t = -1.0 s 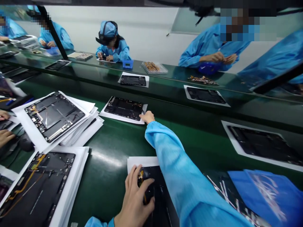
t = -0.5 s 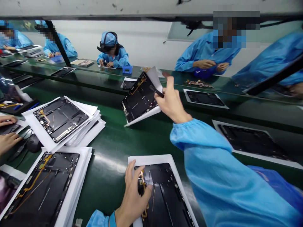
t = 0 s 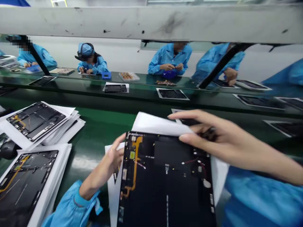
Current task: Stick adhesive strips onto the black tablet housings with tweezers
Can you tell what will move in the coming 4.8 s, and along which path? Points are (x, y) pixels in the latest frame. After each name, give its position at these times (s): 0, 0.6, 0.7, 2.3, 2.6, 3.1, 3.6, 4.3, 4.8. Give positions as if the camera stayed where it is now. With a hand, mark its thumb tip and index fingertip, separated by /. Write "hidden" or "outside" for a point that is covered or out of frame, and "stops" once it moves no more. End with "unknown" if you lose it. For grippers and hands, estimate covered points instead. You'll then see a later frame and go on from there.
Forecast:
black tablet housing on white sheet: (167, 186) (150, 201) (149, 200) (135, 180) stops
black tweezers: (208, 133) (186, 198) (182, 193) (192, 166) (203, 173) (198, 182) (175, 203) (155, 194) (148, 193)
thin copper-colored adhesive strip: hidden hidden hidden hidden hidden hidden (145, 179) (136, 184) (133, 181)
long dark ribbon cable: (167, 205) (151, 199) (149, 195) (136, 173) stops
left hand: (112, 148)/(129, 137) (126, 178)/(124, 171) (124, 180)/(124, 175) (129, 184)/(127, 173) (165, 186)/(163, 171) (174, 171)/(175, 171) (148, 191)/(141, 174) (136, 211)/(139, 205) (119, 208)/(123, 202)
right hand: (181, 136)/(170, 118) (171, 189)/(164, 188) (168, 183)/(161, 182) (186, 163)/(185, 164) (189, 168)/(191, 173) (189, 177)/(190, 181) (163, 205)/(161, 209) (142, 198)/(146, 195) (133, 195)/(136, 193)

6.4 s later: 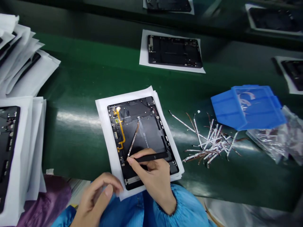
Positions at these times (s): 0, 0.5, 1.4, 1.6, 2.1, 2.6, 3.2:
black tweezers: (151, 157) (148, 158) (197, 78) (152, 138) (145, 162) (127, 167) (130, 170)
thin copper-colored adhesive strip: (133, 140) (133, 140) (128, 143) (128, 141) (125, 143) hidden hidden
left hand: (113, 180)/(120, 185) (116, 161)/(119, 162) (118, 157)/(119, 144) (117, 159)/(118, 147) (114, 166)/(114, 160) (114, 181)/(117, 181) (114, 179)/(116, 179)
right hand: (129, 157)/(132, 158) (128, 157)/(130, 158) (178, 80)/(175, 89) (141, 136)/(138, 136) (130, 162)/(123, 157) (121, 167)/(120, 162) (123, 165)/(120, 168)

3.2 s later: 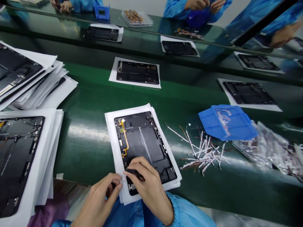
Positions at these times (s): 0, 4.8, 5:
black tablet housing on white sheet: (138, 73) (91, 107) (86, 107)
black tweezers: (135, 173) hidden (94, 76)
right hand: (128, 168)/(126, 171) (97, 80)/(98, 80) (94, 78)/(92, 74)

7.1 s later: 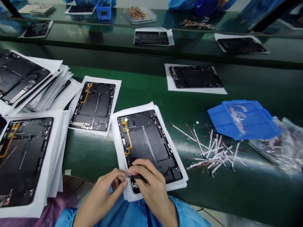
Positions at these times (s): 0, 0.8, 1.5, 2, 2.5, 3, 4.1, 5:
black tweezers: (138, 177) (156, 192) outside (220, 128) (153, 140) (151, 137) (146, 137) (144, 133)
thin copper-colored adhesive strip: (129, 177) (137, 179) hidden hidden (137, 152) (137, 152) stops
left hand: (125, 181)/(126, 183) (132, 179)/(139, 176) (129, 163)/(131, 142) (126, 172)/(133, 134) (126, 168)/(131, 166) (129, 173)/(132, 165) (132, 179)/(135, 162) (127, 167)/(135, 162)
right hand: (135, 170)/(128, 173) (143, 176)/(138, 180) (292, 108)/(282, 108) (142, 157)/(133, 158) (144, 138)/(138, 136) (142, 135)/(138, 134) (141, 135)/(136, 133) (138, 133)/(138, 133)

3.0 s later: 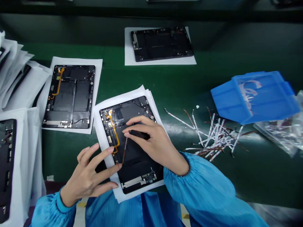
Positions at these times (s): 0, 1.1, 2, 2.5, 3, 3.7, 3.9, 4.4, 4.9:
black tweezers: (138, 134) (134, 134) (132, 128) (130, 128) (128, 125) (148, 117) (148, 116) (134, 119) (168, 193)
thin copper-colored adhesive strip: (125, 150) (122, 146) (122, 146) (122, 145) (124, 143) (123, 148) (123, 149) stops
long dark ribbon cable: (139, 141) (139, 141) (139, 141) (139, 141) (139, 141) (139, 141) (139, 141) (139, 141) (144, 160)
left hand: (115, 177)/(119, 166) (118, 184)/(123, 162) (115, 168)/(123, 162) (116, 168)/(123, 161) (122, 177)/(124, 158) (119, 137)/(122, 123) (120, 132)/(121, 112) (122, 145)/(119, 131) (155, 178)/(154, 172)
right hand: (127, 133)/(122, 132) (127, 131)/(121, 130) (125, 128)/(125, 128) (125, 127)/(124, 127) (126, 128)/(124, 121) (136, 116)/(134, 118) (138, 114)/(137, 118) (132, 124)/(131, 122) (179, 193)/(153, 180)

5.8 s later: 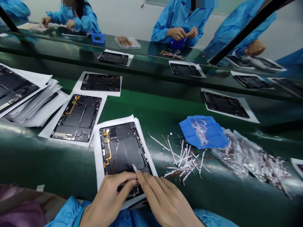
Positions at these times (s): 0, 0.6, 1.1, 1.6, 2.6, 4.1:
black tweezers: hidden hidden (155, 144) (256, 137) (152, 176) hidden
long dark ribbon cable: (135, 170) (134, 168) hidden hidden (132, 167) (127, 148)
long white backing strip: (134, 168) (131, 168) (142, 162) (237, 124) (212, 131) (212, 131)
left hand: (136, 179)/(145, 177) (129, 179)/(135, 180) unknown
right hand: (150, 189)/(138, 173) (151, 175)/(135, 172) (147, 141)/(148, 150) (235, 126)/(226, 133) (148, 167)/(142, 156) (134, 166)/(127, 156)

